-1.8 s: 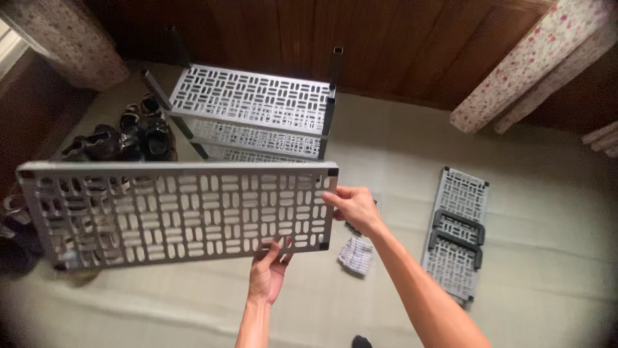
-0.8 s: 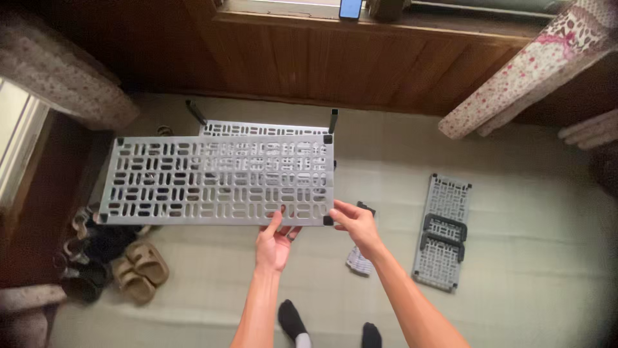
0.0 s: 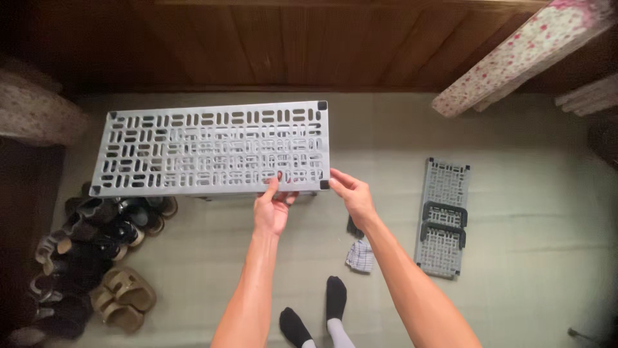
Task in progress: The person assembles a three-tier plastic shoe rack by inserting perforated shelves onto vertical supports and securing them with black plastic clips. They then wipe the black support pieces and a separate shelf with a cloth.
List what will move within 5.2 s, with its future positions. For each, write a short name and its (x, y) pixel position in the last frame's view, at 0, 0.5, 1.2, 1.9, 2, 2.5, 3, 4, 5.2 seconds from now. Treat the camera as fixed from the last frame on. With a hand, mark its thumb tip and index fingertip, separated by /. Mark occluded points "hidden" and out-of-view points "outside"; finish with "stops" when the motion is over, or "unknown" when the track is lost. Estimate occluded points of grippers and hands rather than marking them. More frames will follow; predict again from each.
gray perforated shelf panel: (214, 149) (215, 136) (211, 137) (207, 140) (207, 139) (206, 140) (211, 134) (226, 153) (255, 180)
gray shoe rack with black posts: (241, 164) (241, 164) (241, 164) (241, 164) (241, 164) (241, 164) (241, 164) (241, 164) (265, 203)
left hand: (273, 181)/(272, 171) (275, 169)/(273, 163) (271, 168)/(268, 161) (270, 170)/(269, 163) (270, 170)/(268, 163) (269, 171)/(265, 164) (301, 176)/(302, 176) (312, 189)/(321, 198) (324, 204)/(323, 195)
right hand: (331, 182)/(330, 171) (329, 174)/(328, 163) (324, 172)/(324, 162) (323, 173)/(322, 162) (323, 173)/(322, 163) (321, 174)/(321, 163) (329, 165)/(323, 163) (326, 178)/(322, 187) (321, 177)/(307, 186)

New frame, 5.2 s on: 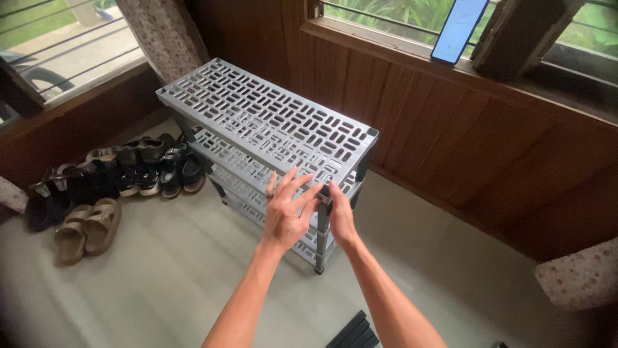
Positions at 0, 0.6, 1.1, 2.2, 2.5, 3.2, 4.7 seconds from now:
gray shoe rack with black posts: (266, 189) (266, 193) (265, 190) (267, 175) (267, 175) (270, 193) (265, 211)
left hand: (315, 202)/(321, 185) (312, 204)/(320, 187) (313, 202)/(322, 187) (317, 145)/(308, 138) (320, 147)/(312, 144) (332, 200)/(315, 177) (313, 199)/(315, 180)
right hand: (334, 184)/(315, 188) (336, 195)/(318, 195) (331, 195)/(318, 197) (341, 145)/(362, 134) (341, 144)/(365, 132) (370, 136)/(365, 145) (335, 188)/(325, 183)

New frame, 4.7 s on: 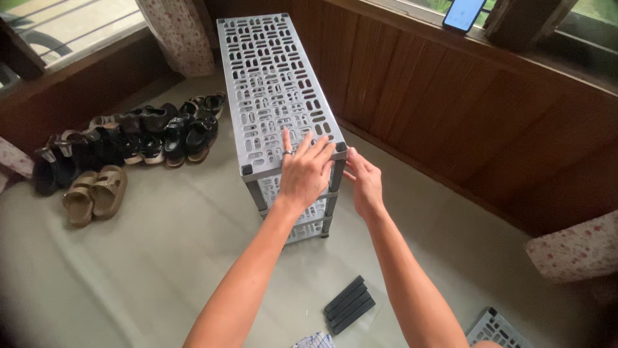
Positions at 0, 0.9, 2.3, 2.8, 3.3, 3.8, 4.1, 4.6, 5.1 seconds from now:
gray perforated shelf panel: (273, 87) (272, 91) (273, 91) (287, 101) (307, 102) (301, 100) (305, 89) (305, 89) (309, 67)
gray shoe rack with black posts: (282, 174) (283, 177) (283, 179) (278, 171) (275, 149) (262, 144) (276, 122) stops
left hand: (331, 163)/(333, 144) (333, 164)/(332, 146) (238, 135)/(229, 134) (288, 185)/(296, 204) (367, 203)/(364, 209) (333, 174)/(335, 177) (242, 133)/(246, 134) (185, 74)/(191, 74) (207, 72)/(212, 63)
right hand: (353, 153)/(341, 149) (342, 144)/(335, 150) (314, 150)/(317, 150) (281, 182)/(289, 168) (294, 165)/(304, 134) (292, 145)/(302, 120) (263, 119)/(278, 104) (217, 78)/(232, 67) (209, 63)/(221, 48)

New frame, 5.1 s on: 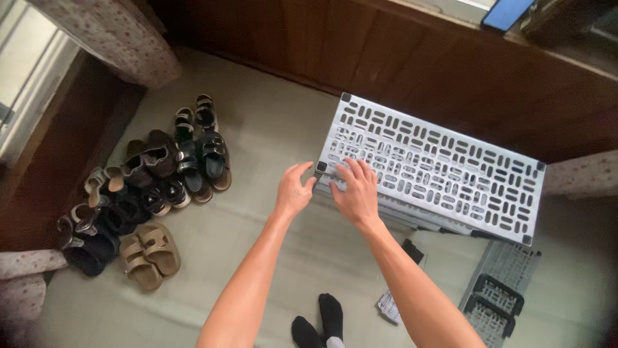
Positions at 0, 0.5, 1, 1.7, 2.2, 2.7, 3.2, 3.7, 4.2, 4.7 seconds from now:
gray perforated shelf panel: (432, 166) (442, 161) (439, 154) (414, 160) (410, 163) stops
gray shoe rack with black posts: (410, 201) (401, 184) (396, 176) (372, 188) (367, 193) (367, 196) (364, 198) stops
left hand: (314, 180)/(310, 164) (324, 168)/(330, 156) (329, 167)/(338, 159) (319, 164)/(325, 157) (317, 164)/(325, 157) (323, 156)/(324, 164) (322, 158)/(320, 168) (323, 155)/(316, 166) (319, 155)/(323, 160) (320, 150)/(320, 162)
right hand: (333, 185)/(340, 167) (332, 173)/(343, 159) (340, 172)/(350, 160) (326, 170)/(335, 159) (324, 171)/(332, 160) (327, 165)/(333, 159) (328, 164)/(333, 159) (336, 155)/(339, 152) (339, 131)/(350, 129) (337, 134)/(349, 131)

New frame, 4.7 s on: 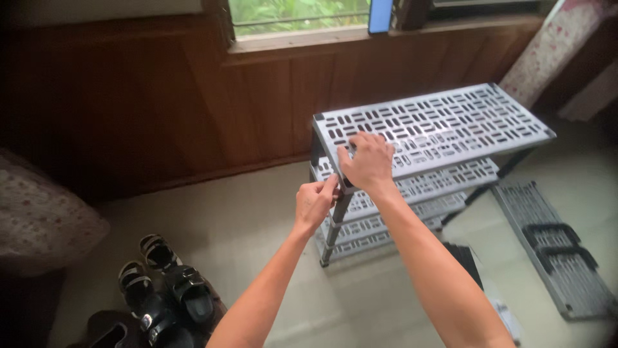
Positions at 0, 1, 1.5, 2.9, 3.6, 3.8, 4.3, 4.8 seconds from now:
gray perforated shelf panel: (435, 130) (453, 126) (430, 127) (449, 126) (427, 131) (430, 130) (431, 132) (436, 128)
gray shoe rack with black posts: (410, 198) (411, 192) (355, 187) (366, 197) (360, 209) (363, 207) (361, 210) (365, 211)
left hand: (334, 177)/(339, 194) (319, 136)/(316, 127) (326, 131)/(329, 116) (341, 104)/(333, 133) (335, 116)/(329, 142) (336, 113)/(327, 137) (334, 118)/(337, 136) (337, 118)/(331, 142)
right hand: (341, 149)/(350, 142) (345, 113)/(347, 105) (336, 114)/(340, 105) (353, 109)/(362, 107) (323, 145)/(345, 115) (302, 148)/(311, 127) (339, 126)/(344, 131) (342, 129)/(341, 132)

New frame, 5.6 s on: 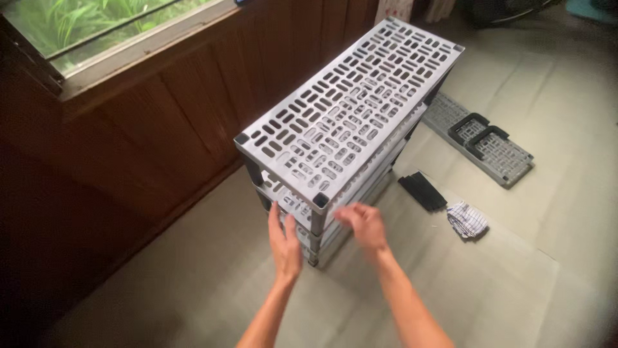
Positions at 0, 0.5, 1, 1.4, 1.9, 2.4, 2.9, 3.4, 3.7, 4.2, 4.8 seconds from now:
gray perforated shelf panel: (357, 106) (357, 106) (383, 120) (375, 126) (375, 126) (375, 126) hidden hidden hidden hidden hidden
checkered cloth: (466, 220) (466, 220) (466, 220) (466, 220) (466, 220) (466, 220) (466, 220) (461, 222) (457, 222) (464, 159) (472, 182)
black plastic support post: (413, 195) (413, 195) (413, 195) (413, 195) (413, 195) (413, 195) (413, 195) (413, 195) (405, 187) (437, 180) (448, 193)
left hand: (289, 215)/(275, 201) (322, 228)/(323, 226) (319, 237)/(316, 232) (331, 250)/(329, 247) (396, 213)/(389, 211) (441, 203)/(432, 202) (445, 197)/(436, 199) (436, 192)/(421, 195) (430, 193)/(420, 199) (459, 185)/(451, 187) (461, 184)/(465, 187)
right hand: (344, 212)/(337, 214) (372, 157)/(387, 149) (376, 168)/(380, 155) (377, 189)/(383, 174) (427, 186)/(431, 172) (478, 188)/(479, 172) (469, 198)/(458, 186) (475, 214)/(460, 198) (468, 211)/(464, 207) (486, 160)/(477, 159) (498, 188)/(493, 169)

